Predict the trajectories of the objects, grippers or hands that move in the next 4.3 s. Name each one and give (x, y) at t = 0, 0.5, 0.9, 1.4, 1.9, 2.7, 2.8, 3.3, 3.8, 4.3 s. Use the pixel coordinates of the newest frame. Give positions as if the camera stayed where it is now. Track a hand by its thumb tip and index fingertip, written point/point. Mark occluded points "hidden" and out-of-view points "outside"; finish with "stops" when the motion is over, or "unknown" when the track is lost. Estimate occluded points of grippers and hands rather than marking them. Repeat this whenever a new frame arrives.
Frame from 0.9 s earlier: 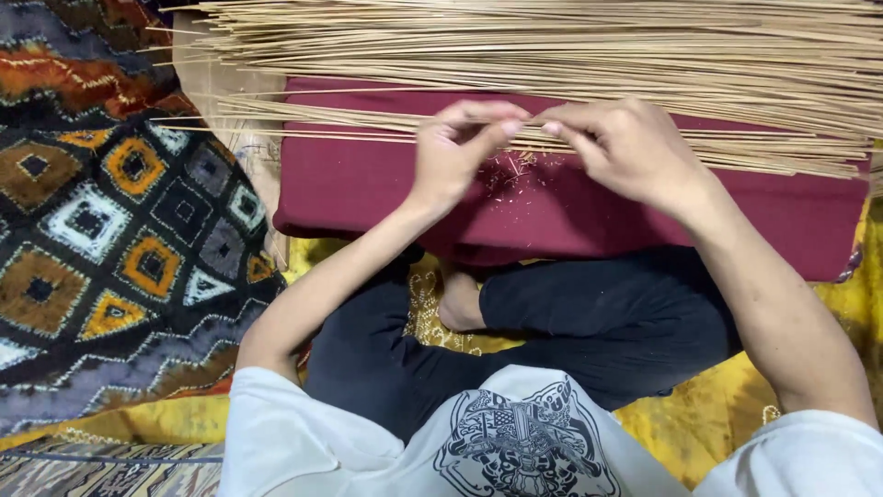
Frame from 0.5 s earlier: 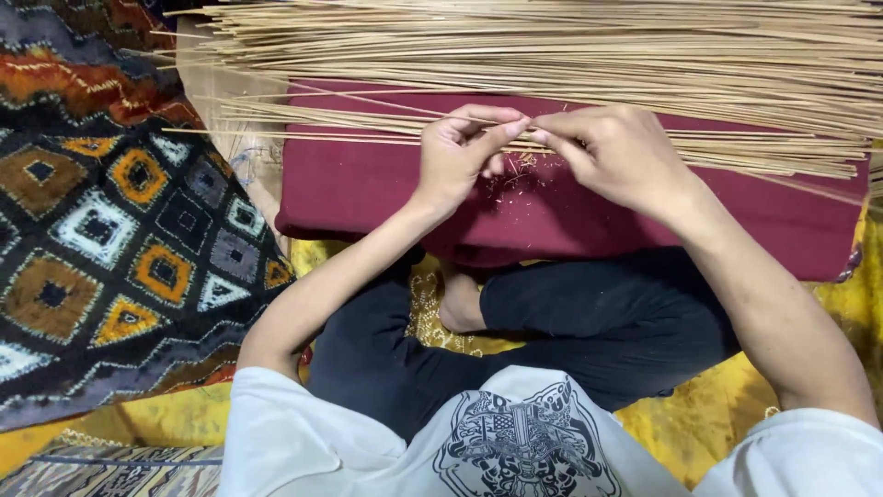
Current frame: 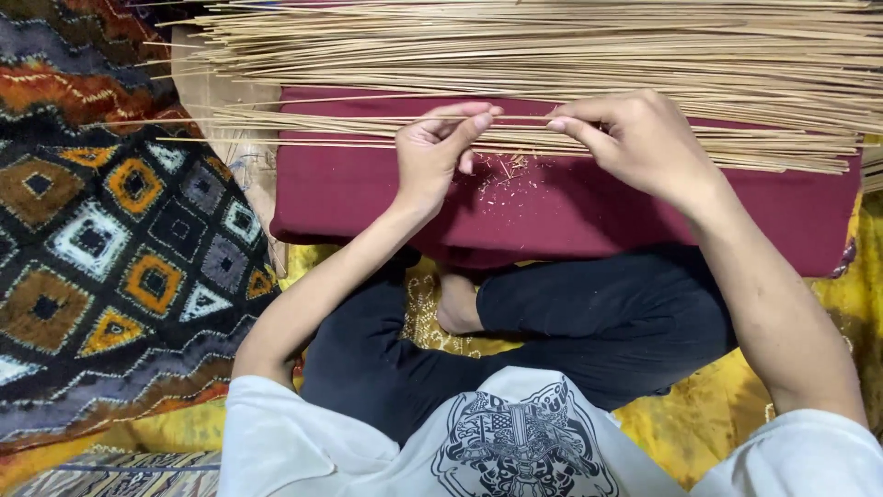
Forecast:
thin bamboo stick: (486, 117) (458, 120) (428, 129) (390, 122) (362, 127) (332, 122) (332, 142) (314, 133) (338, 60) (355, 125)
left hand: (482, 121)/(484, 109) (497, 127)/(499, 116) (512, 137)/(516, 123) (511, 134)/(511, 114) (517, 137)/(521, 124) (502, 116)/(508, 104) (517, 130)/(521, 111) (520, 124)/(524, 115) (489, 97)/(484, 52) (470, 109)/(483, 93)
right hand: (561, 126)/(556, 113) (554, 133)/(552, 122) (566, 137)/(556, 125) (566, 130)/(558, 117) (557, 139)/(546, 127) (583, 111)/(575, 98) (575, 119)/(566, 110) (559, 129)/(547, 97) (621, 102)/(595, 80) (630, 102)/(607, 94)

